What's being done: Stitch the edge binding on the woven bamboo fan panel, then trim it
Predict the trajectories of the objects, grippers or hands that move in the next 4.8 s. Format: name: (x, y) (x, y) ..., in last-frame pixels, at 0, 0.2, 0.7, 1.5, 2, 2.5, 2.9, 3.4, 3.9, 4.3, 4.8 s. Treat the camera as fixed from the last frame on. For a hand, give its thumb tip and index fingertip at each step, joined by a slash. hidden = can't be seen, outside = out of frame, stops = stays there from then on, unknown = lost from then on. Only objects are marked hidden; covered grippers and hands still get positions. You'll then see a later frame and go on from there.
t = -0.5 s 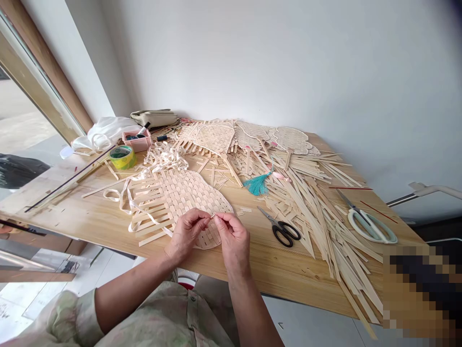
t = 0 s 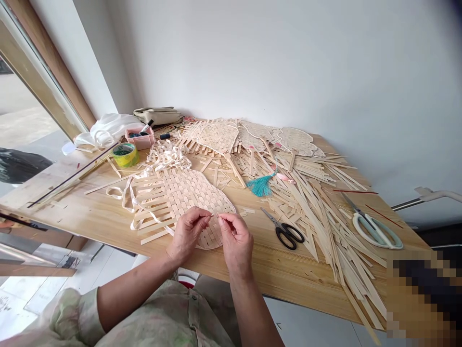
left hand: (209, 218)/(212, 220) (210, 217)/(213, 221) (210, 218)/(213, 221) (209, 218)/(212, 220) (209, 219)/(212, 221) (210, 218)/(213, 222) (210, 218)/(214, 222) (211, 219)/(214, 223) (212, 220)/(215, 224) (214, 221)/(218, 225) (215, 224)/(218, 228)

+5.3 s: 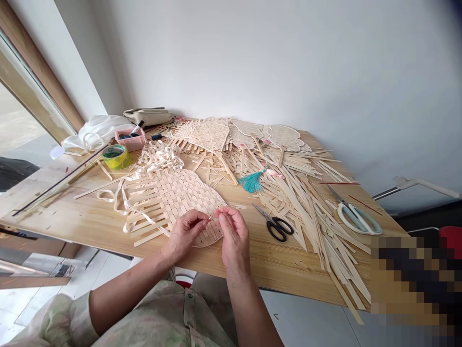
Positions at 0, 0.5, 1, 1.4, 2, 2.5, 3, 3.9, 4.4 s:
right hand: (222, 214)/(219, 211) (212, 219)/(211, 213) (214, 216)/(210, 215) (222, 215)/(217, 216) (212, 221)/(211, 218) (225, 218)/(219, 217) (232, 219)/(223, 203) (219, 212)/(215, 218) (220, 209)/(218, 216)

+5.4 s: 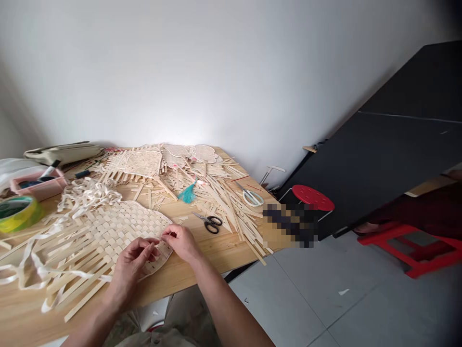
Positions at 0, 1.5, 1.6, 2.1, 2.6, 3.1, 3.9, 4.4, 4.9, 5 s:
sewing needle with thread: (159, 240) (162, 237) (156, 239) (162, 241) (166, 242) (169, 241) stops
left hand: (154, 244)/(153, 253) (155, 238)/(152, 246) (156, 238)/(152, 246) (161, 240)/(158, 241) (168, 247)/(168, 250) (168, 245)/(167, 251) (170, 244)/(171, 254) (166, 247)/(170, 254) (170, 244)/(173, 252) (170, 244)/(174, 250)
right hand: (161, 236)/(160, 239) (167, 233)/(166, 234) (162, 241)/(159, 242) (162, 241)/(163, 245) (165, 239)/(168, 241) (169, 236)/(171, 238) (170, 236)/(173, 237) stops

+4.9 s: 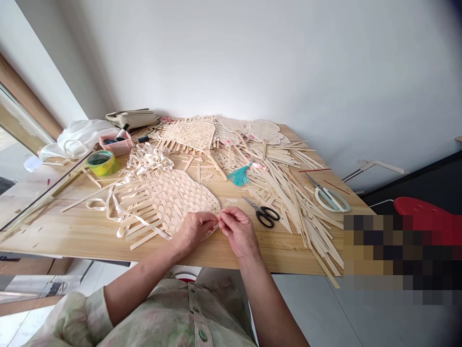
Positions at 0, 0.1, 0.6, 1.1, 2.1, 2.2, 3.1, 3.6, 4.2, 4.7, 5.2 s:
woven bamboo fan panel: (175, 200) (175, 200) (178, 199) (154, 193) hidden hidden (199, 263) (180, 272) (155, 284) (169, 270) (174, 263)
sewing needle with thread: (219, 216) (218, 216) (221, 217) (209, 191) hidden hidden hidden hidden hidden hidden hidden
cream binding ribbon: (147, 162) (147, 162) (147, 162) (147, 162) (147, 162) (147, 162) (128, 214) (139, 175) (139, 171) (139, 165) (139, 165)
left hand: (217, 220)/(218, 229) (217, 221)/(219, 227) (205, 240)/(206, 231) (178, 211)/(185, 210) unknown
right hand: (221, 214)/(224, 213) (221, 214)/(224, 214) (224, 216)/(226, 214) (212, 188)/(217, 183) unknown

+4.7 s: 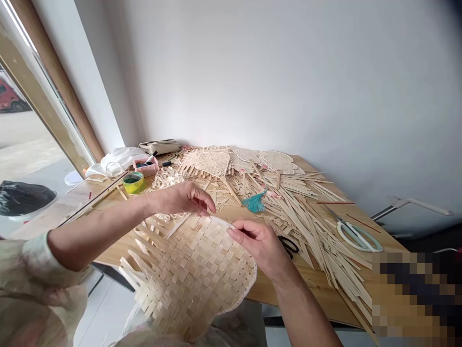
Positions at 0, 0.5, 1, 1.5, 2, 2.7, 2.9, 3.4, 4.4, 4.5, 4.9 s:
woven bamboo fan panel: (196, 273) (198, 270) (197, 269) (195, 269) (192, 270) (189, 269) (190, 269) (189, 269) (187, 267) (187, 267) (187, 272)
left hand: (210, 218)/(215, 217) (219, 220)/(219, 221) (214, 218)/(215, 219) (223, 213)/(215, 215) (217, 222)/(215, 223) (214, 215)/(207, 220) (214, 216)/(214, 221) (213, 216)/(212, 223) (212, 220)/(208, 223) (214, 221)/(208, 223) (221, 226)/(213, 221)

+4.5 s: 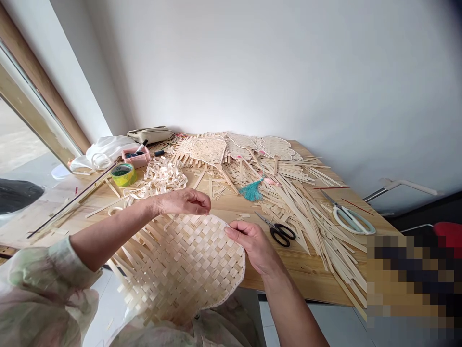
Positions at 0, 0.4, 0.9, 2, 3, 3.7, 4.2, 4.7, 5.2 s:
woven bamboo fan panel: (184, 263) (184, 268) (181, 266) (181, 270) (187, 273) (187, 272) (187, 275) (185, 279) (185, 273)
sewing needle with thread: (209, 212) (216, 216) hidden hidden (236, 214) (222, 238) (215, 243) (216, 239) (217, 232)
left hand: (211, 214)/(204, 217) (218, 218)/(209, 214) (208, 219)/(210, 221) (222, 224)/(216, 224) (207, 238)/(211, 244) (206, 238)/(207, 242) (205, 242)/(206, 244) (210, 242)/(208, 243) (204, 235)/(207, 236)
right hand: (224, 228)/(226, 237) (223, 229)/(225, 239) (221, 229)/(220, 237) (221, 231)/(221, 241) (235, 217)/(235, 212) (227, 238)/(219, 240) (220, 242)/(213, 246) (219, 238)/(218, 244) (221, 233)/(218, 239)

